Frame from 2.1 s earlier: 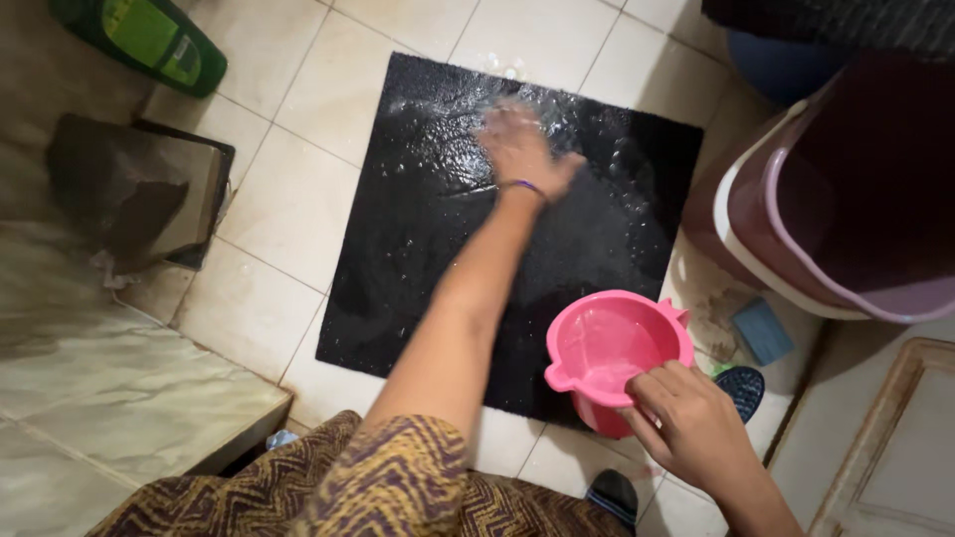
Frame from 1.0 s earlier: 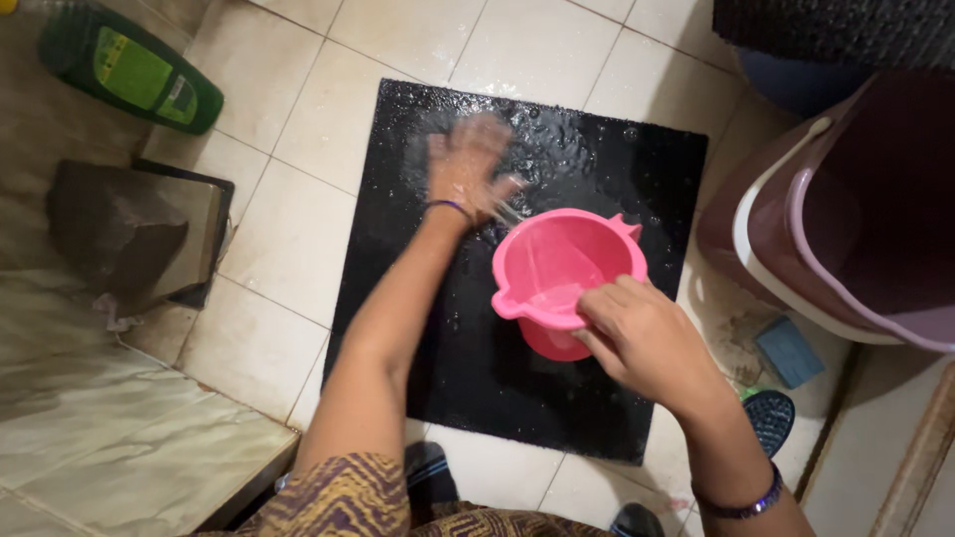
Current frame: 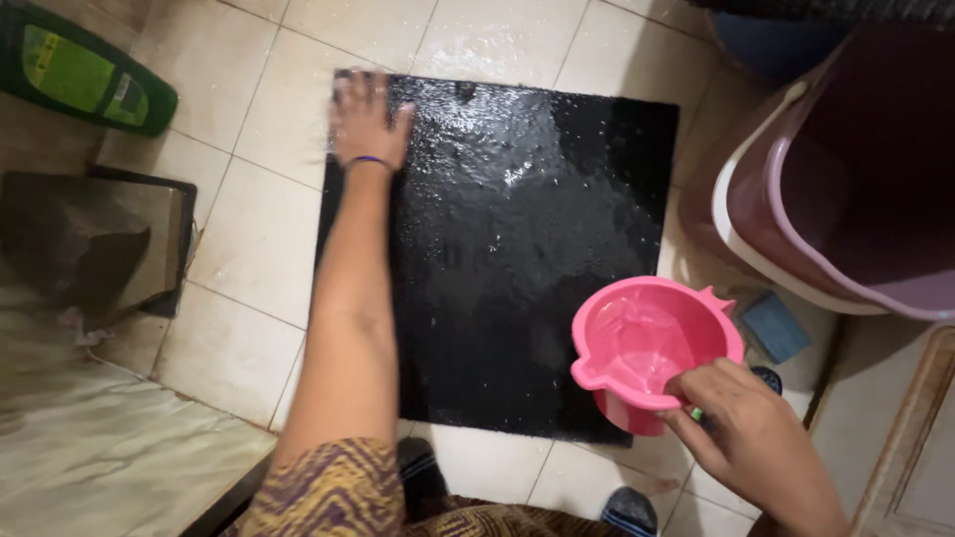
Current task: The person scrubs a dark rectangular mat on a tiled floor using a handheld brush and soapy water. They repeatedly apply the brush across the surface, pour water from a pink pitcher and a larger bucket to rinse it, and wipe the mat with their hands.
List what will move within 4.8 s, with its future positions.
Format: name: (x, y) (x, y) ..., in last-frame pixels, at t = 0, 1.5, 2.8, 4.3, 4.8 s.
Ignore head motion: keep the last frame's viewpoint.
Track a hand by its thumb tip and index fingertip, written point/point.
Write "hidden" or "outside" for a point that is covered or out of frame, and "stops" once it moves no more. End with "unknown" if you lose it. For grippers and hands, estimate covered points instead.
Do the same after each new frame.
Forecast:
pink plastic pitcher: (652, 351) (616, 411) (542, 468) (634, 444) (613, 467)
left hand: (424, 109)/(393, 69) (606, 297)/(592, 249) (511, 343)/(485, 299) (576, 384)/(593, 333) (570, 341)/(549, 298)
right hand: (663, 410)/(675, 389) (643, 475)/(639, 453) (561, 491)/(561, 476) (656, 480)/(641, 463) (614, 478)/(609, 469)

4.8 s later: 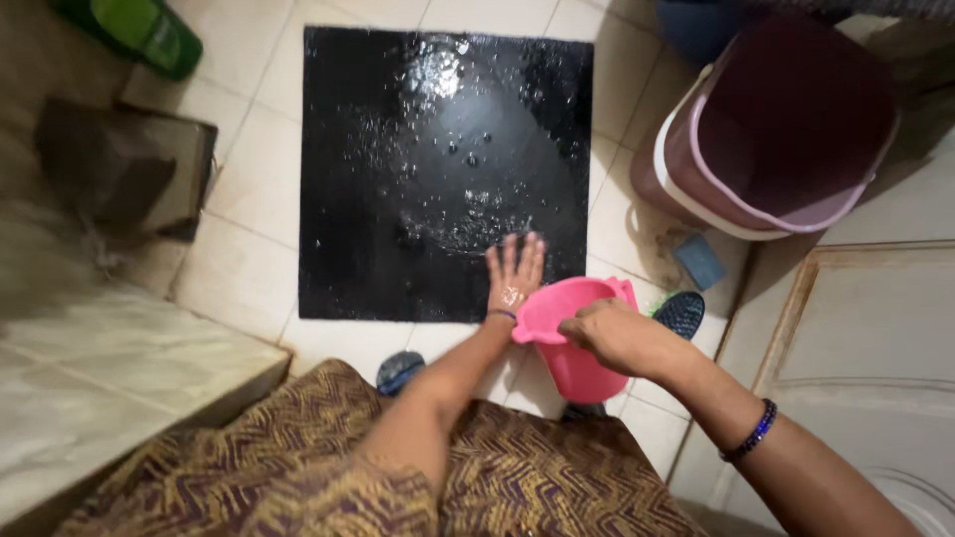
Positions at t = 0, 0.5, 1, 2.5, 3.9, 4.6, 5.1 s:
pink plastic pitcher: (577, 331) (592, 303) (593, 290) (680, 251) stops
left hand: (543, 273)/(525, 235) (522, 281)/(513, 229) (527, 186)/(495, 145) (407, 236)/(398, 203) (403, 236)/(382, 202) (503, 252)/(471, 211) (426, 117)/(387, 84)
right hand: (579, 342)/(575, 342) (595, 319)/(587, 315) (605, 307)/(603, 306) (411, 298)/(416, 252) (510, 249)/(535, 212) (514, 294)/(547, 264) (518, 300)/(552, 271)

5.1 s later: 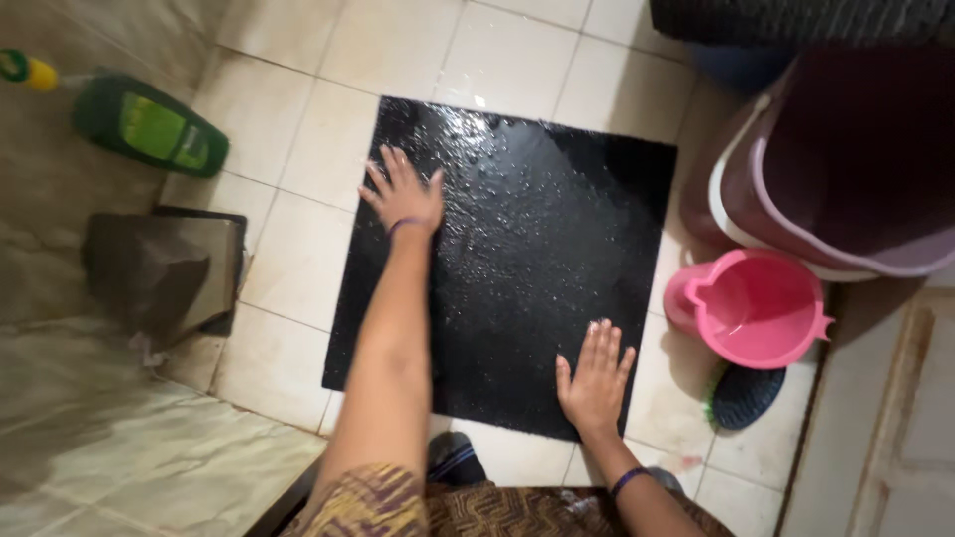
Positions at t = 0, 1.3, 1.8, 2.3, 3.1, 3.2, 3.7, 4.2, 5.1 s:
left hand: (451, 170)/(409, 139) (447, 136)/(427, 104) (633, 278)/(633, 232) (530, 280)/(498, 254) (536, 366)/(494, 338) (494, 361)/(460, 334) (536, 171)/(472, 154) (527, 154)/(509, 121) (424, 134)/(382, 107)

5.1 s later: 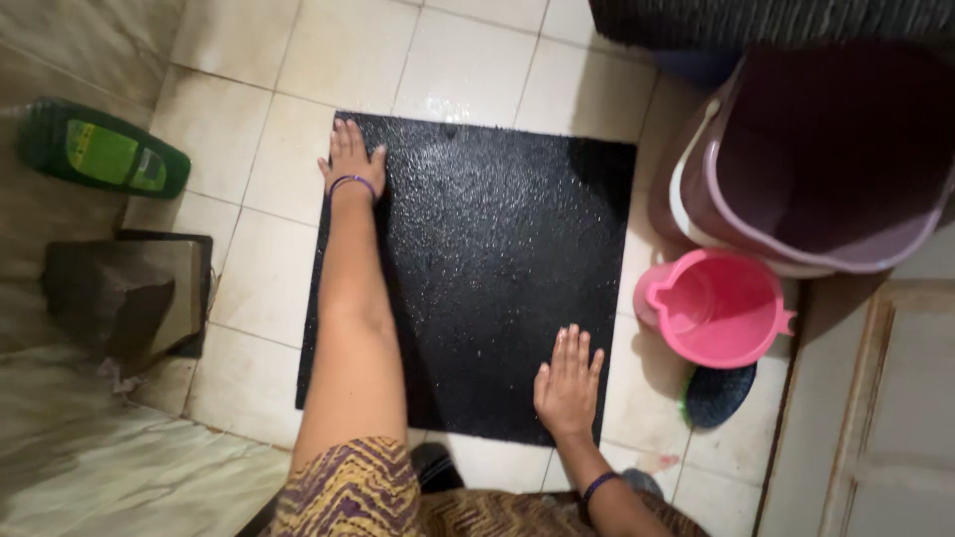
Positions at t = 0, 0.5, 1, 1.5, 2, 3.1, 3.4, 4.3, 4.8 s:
pink plastic pitcher: (713, 306) (713, 306) (713, 306) (713, 306) (713, 306) (713, 306) (713, 306) (713, 306) (704, 345)
left hand: (392, 137)/(348, 113) (586, 269)/(583, 218) (537, 244)/(506, 212) (368, 312)/(335, 289) (370, 315)/(339, 291) (378, 315)/(344, 290) (379, 316)/(346, 291) (386, 316)/(350, 293) (509, 447)/(484, 396)
right hand: (547, 363)/(567, 328) (549, 360)/(568, 326) (546, 355)/(565, 321) (529, 343)/(556, 308) (516, 255)/(521, 220) (536, 287)/(569, 255) (530, 318)/(568, 285) (529, 417)/(545, 377) (635, 396)/(634, 360)

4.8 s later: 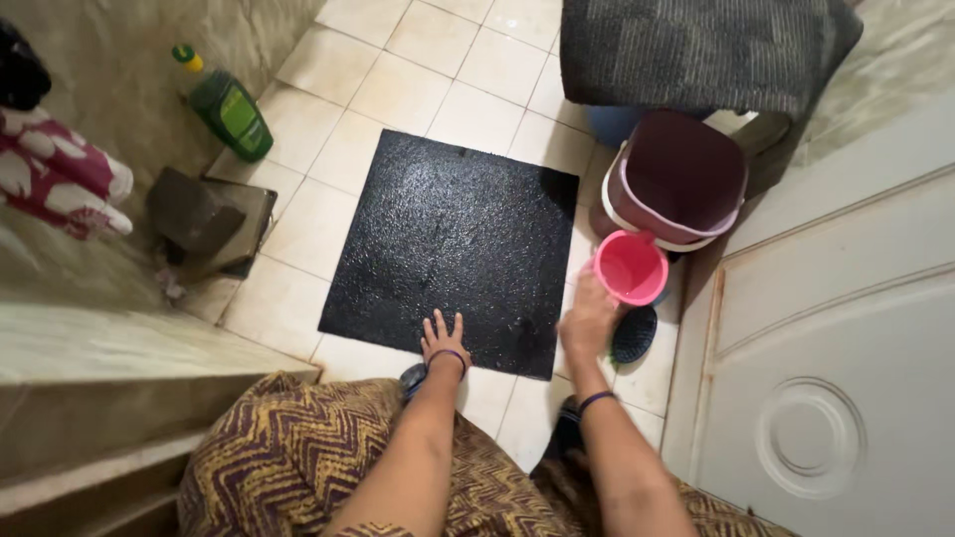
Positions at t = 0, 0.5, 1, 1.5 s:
pink plastic pitcher: (630, 270) (619, 279) (546, 316) (659, 277)
left hand: (469, 356)/(457, 312) (495, 278)/(480, 244) (499, 286)/(494, 250) (424, 254)/(374, 247)
right hand: (578, 308)/(582, 276) (621, 274)/(617, 269) (526, 273)/(525, 277) (655, 302)/(660, 299)

